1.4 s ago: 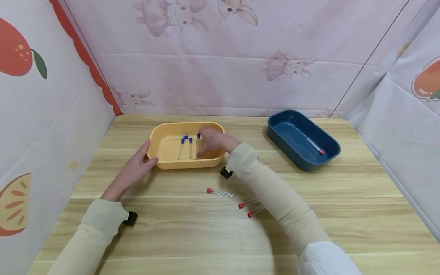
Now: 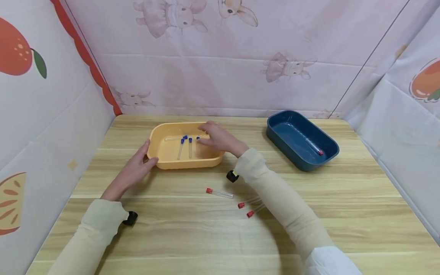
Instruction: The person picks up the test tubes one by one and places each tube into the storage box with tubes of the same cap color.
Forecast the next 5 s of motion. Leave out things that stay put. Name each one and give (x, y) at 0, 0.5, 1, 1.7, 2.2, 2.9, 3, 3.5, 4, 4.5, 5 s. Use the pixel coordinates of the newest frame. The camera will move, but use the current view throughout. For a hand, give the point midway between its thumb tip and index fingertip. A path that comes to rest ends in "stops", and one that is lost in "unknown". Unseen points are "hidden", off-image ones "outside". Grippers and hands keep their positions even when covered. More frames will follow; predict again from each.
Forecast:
dark blue storage box: (302, 141) (302, 141) (302, 141) (302, 141) (302, 141) (302, 141) (302, 141) (301, 140) (300, 141) (291, 143) (285, 145)
right hand: (195, 135) (206, 132) (222, 135) (259, 139) (285, 145) (317, 145) (322, 147) (323, 155) (320, 158) (317, 151) (316, 147)

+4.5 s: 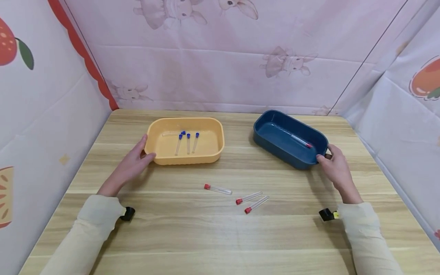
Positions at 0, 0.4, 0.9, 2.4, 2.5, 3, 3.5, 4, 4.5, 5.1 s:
dark blue storage box: (291, 140) (284, 142) (281, 145) stops
right hand: (316, 148) (315, 144) (311, 140) (308, 147) stops

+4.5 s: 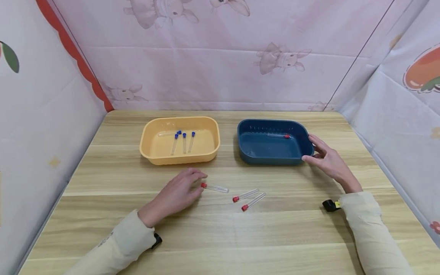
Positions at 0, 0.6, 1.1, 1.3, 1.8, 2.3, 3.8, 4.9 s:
red-capped test tube: (214, 188) (215, 188) (214, 187) (213, 187) (210, 186) (209, 186) (209, 186) (232, 175)
left hand: (202, 183) (208, 186) (209, 189) (211, 189) (212, 183) (211, 184) (211, 187) (233, 176)

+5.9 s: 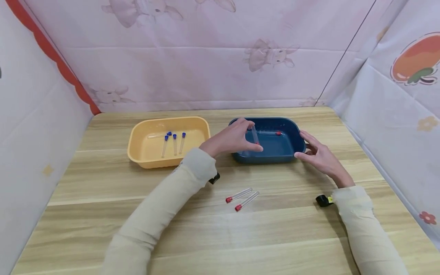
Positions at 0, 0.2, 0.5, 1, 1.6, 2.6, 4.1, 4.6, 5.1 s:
left hand: (255, 137) (257, 136) (259, 136) (259, 138) (259, 141) (261, 130) (247, 170) (241, 183) (239, 191)

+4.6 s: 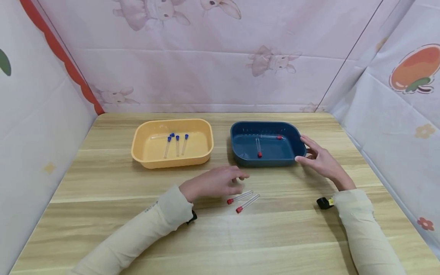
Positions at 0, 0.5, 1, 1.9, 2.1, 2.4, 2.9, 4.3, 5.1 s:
red-capped test tube: (240, 197) (240, 197) (240, 195) (235, 193) (234, 193) (234, 193) (234, 193) (232, 193) (239, 182)
left hand: (243, 184) (240, 193) (238, 194) (235, 188) (235, 188) (237, 188) (236, 192) (234, 193) (241, 182)

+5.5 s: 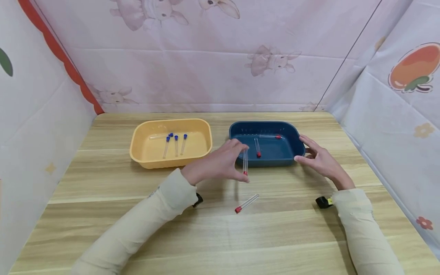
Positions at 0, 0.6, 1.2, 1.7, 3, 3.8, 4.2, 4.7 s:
red-capped test tube: (245, 163) (250, 144) (253, 141) (253, 143) (255, 147) stops
left hand: (246, 164) (251, 144) (253, 140) (255, 142) (255, 149) (260, 133) (259, 135) (257, 149)

